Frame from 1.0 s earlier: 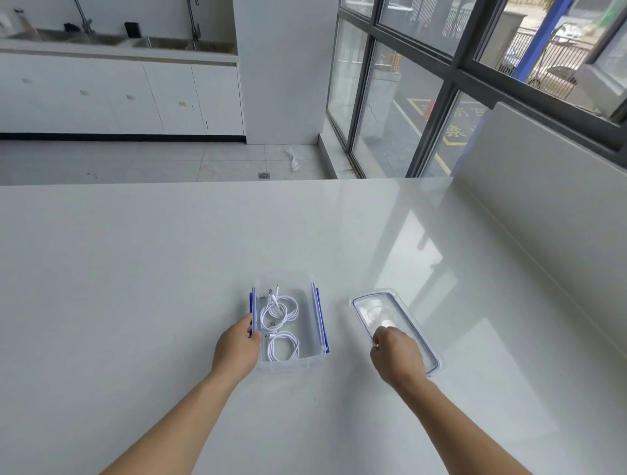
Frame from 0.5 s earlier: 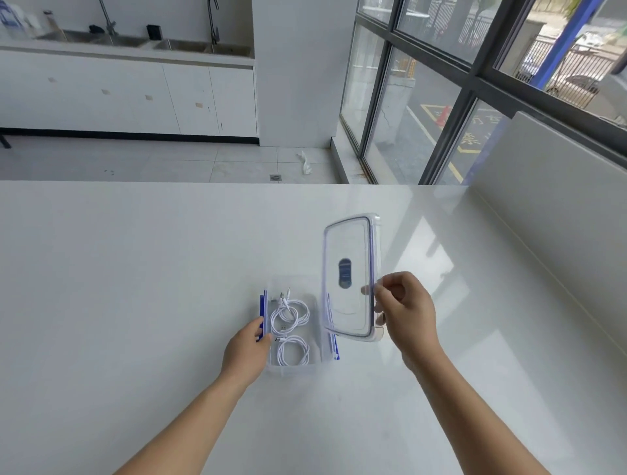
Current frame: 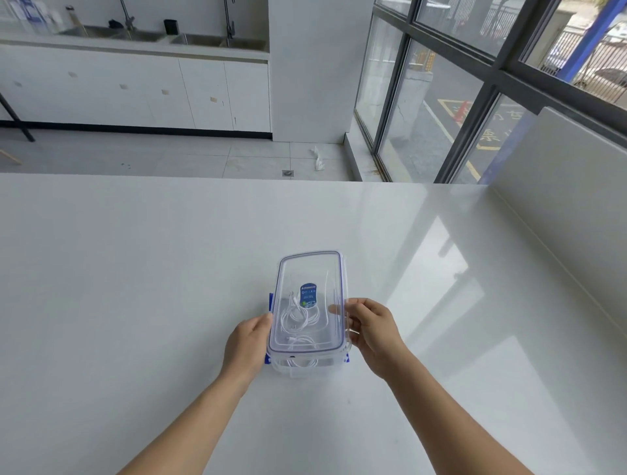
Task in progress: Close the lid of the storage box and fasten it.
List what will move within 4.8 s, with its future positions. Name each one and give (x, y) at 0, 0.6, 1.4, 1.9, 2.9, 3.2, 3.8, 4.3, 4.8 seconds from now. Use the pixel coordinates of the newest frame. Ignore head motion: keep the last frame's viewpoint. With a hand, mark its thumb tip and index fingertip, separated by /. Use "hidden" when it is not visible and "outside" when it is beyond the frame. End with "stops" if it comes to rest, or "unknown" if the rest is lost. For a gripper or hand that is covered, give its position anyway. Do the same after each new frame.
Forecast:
clear plastic lid with blue trim: (309, 302) (313, 309) (309, 317) stops
left hand: (269, 314)/(271, 338) (280, 315)/(274, 332) (281, 326)/(279, 336) (283, 332)/(271, 318) (310, 317)/(293, 284) (274, 312)/(253, 298) (271, 324)/(277, 342) (283, 329)/(280, 335) (284, 333)/(276, 337)
right hand: (346, 308)/(338, 309) (340, 316)/(347, 322) (336, 327)/(342, 337) (334, 326)/(343, 325) (314, 302)/(328, 278) (314, 301)/(326, 273) (322, 315)/(332, 312) (323, 314)/(346, 305) (323, 316)/(342, 308)

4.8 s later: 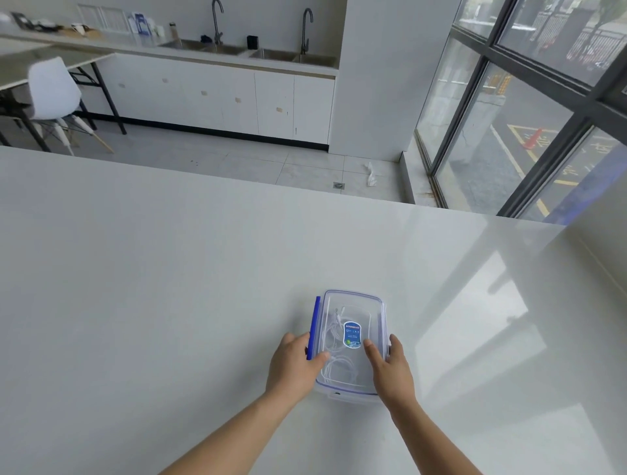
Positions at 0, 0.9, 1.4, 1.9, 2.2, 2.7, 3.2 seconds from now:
left hand: (326, 350)/(318, 352) (366, 346)/(358, 309) (372, 346)/(369, 323) (380, 344)/(385, 313) (380, 344)/(385, 313) (381, 344)/(375, 309) (381, 344)/(374, 309)
right hand: (366, 340)/(386, 335) (370, 340)/(390, 337) (378, 353)/(391, 379) (382, 350)/(378, 373) (386, 350)/(388, 351) (372, 368)/(378, 358) (372, 367)/(381, 358)

